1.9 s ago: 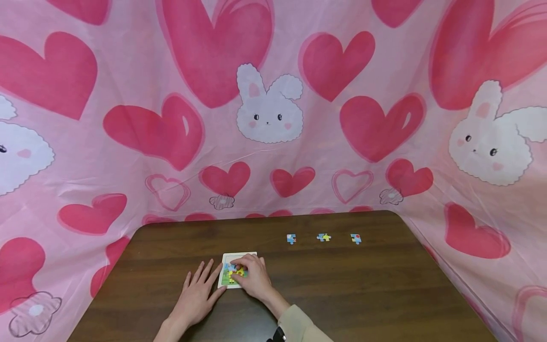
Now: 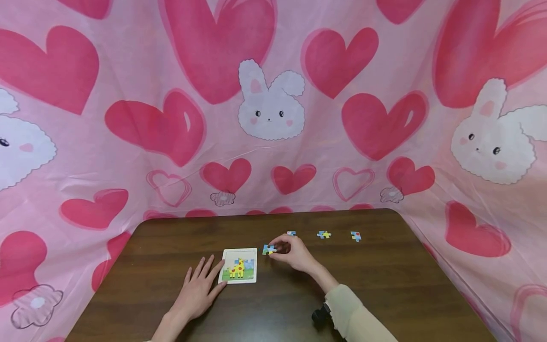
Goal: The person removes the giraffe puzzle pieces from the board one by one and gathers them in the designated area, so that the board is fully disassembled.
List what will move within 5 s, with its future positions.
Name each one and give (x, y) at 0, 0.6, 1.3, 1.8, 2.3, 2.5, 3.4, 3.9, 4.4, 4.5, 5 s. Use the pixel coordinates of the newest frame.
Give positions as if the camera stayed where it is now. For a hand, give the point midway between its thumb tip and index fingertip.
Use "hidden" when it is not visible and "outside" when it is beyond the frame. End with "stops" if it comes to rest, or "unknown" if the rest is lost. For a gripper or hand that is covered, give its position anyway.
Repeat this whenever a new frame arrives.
blue puzzle piece with green and yellow edge: (269, 250) (290, 261) (294, 264) stops
right hand: (269, 254) (291, 264) (293, 262) (262, 262) (241, 268) (237, 269) stops

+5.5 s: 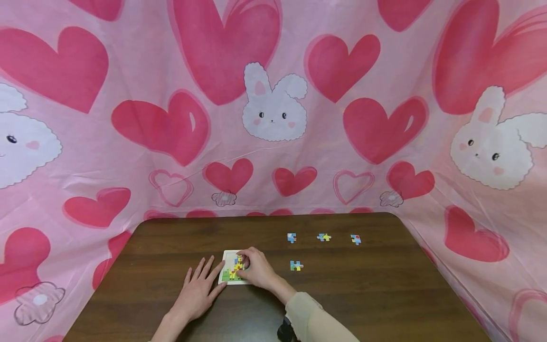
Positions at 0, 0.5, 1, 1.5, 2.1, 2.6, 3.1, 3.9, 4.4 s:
yellow and blue giraffe body puzzle piece: (239, 262) (255, 246) (283, 243) (304, 247) (324, 258) (328, 264) stops
right hand: (235, 266) (253, 249) (282, 246) (303, 251) (322, 262) (326, 269) (327, 267) (308, 261) (272, 266)

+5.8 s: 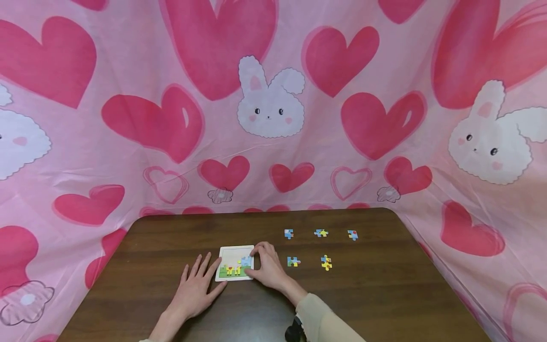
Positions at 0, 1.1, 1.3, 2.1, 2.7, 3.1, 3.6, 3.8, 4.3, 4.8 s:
light blue puzzle piece with yellow tab: (246, 261) (245, 262) (245, 261) (244, 260) (249, 253) (265, 250) (295, 249) (306, 252) (331, 260) (355, 260)
right hand: (246, 267) (245, 266) (245, 265) (244, 264) (249, 257) (265, 254) (297, 253) (308, 256) (334, 263) (358, 265)

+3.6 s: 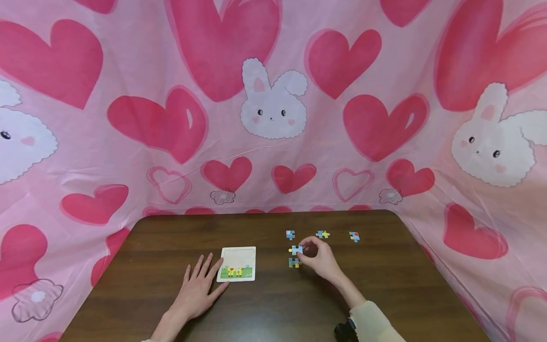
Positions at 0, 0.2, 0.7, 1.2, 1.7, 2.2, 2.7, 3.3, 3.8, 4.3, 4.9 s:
light blue puzzle piece with yellow tab: (297, 250) (307, 253) (332, 261) (356, 262) stops
right hand: (298, 254) (310, 257) (336, 265) (360, 267) (362, 267) (327, 258) (255, 272) (229, 276) (226, 279) (224, 278) (223, 276)

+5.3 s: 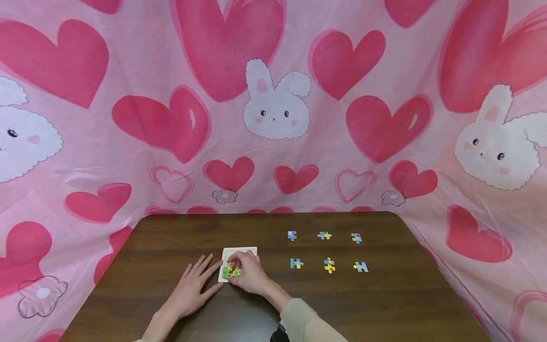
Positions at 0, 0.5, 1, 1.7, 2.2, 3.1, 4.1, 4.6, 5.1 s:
green corner puzzle piece with yellow patch: (228, 271) (247, 256) (277, 261) (299, 284) (299, 296) (300, 302) stops
right hand: (226, 275) (247, 262) (278, 265) (300, 288) (298, 299) (288, 286) (236, 274) (237, 278) (237, 279)

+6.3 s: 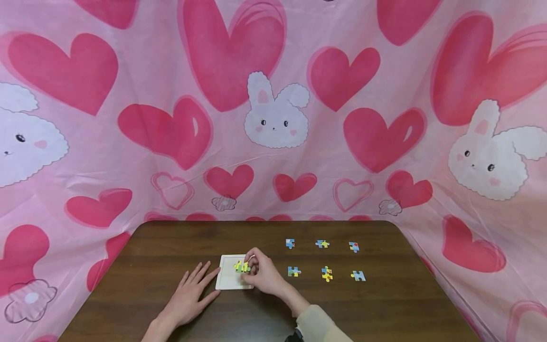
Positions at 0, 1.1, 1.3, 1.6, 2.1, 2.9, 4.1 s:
green and yellow giraffe legs puzzle piece: (242, 267) (286, 278) (298, 283) (316, 289) (331, 301) (334, 312) (334, 314)
right hand: (241, 274) (287, 284) (300, 290) (318, 296) (334, 308) (336, 319) (305, 281)

